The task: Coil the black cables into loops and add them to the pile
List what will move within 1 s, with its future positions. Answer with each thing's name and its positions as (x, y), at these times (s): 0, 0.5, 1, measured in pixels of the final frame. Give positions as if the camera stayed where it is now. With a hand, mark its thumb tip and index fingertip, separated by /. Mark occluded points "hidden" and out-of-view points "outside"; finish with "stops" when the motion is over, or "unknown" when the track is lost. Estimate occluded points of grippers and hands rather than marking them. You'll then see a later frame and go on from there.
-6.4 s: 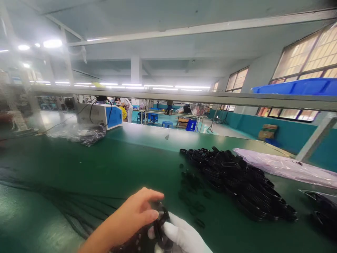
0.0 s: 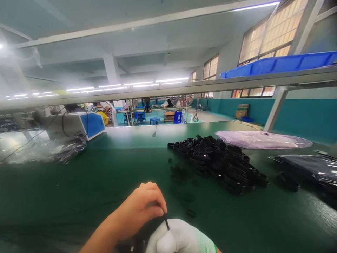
black cable: (167, 224) (188, 201) (164, 237)
right hand: outside (180, 177)/(173, 181) (168, 208)/(158, 222)

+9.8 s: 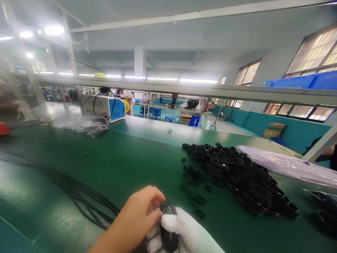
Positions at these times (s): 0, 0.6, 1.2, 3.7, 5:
black cable: (169, 227) (168, 220) (171, 221) (177, 211) hidden
left hand: (156, 211)/(163, 206) (158, 211)/(167, 205) (162, 209)/(164, 208) (176, 224)/(181, 197) (166, 196)/(171, 186)
right hand: (163, 217)/(155, 224) (161, 220)/(151, 217) (159, 219)/(153, 224) (176, 222)/(174, 194) unknown

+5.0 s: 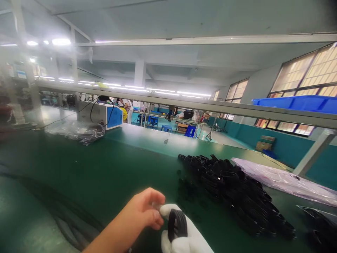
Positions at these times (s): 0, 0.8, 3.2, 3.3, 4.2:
black cable: hidden (163, 225) hidden hidden (151, 240)
left hand: (158, 215)/(164, 202) (160, 208)/(160, 210) (148, 204)/(155, 200) (145, 202)/(151, 199) (143, 203)/(146, 204)

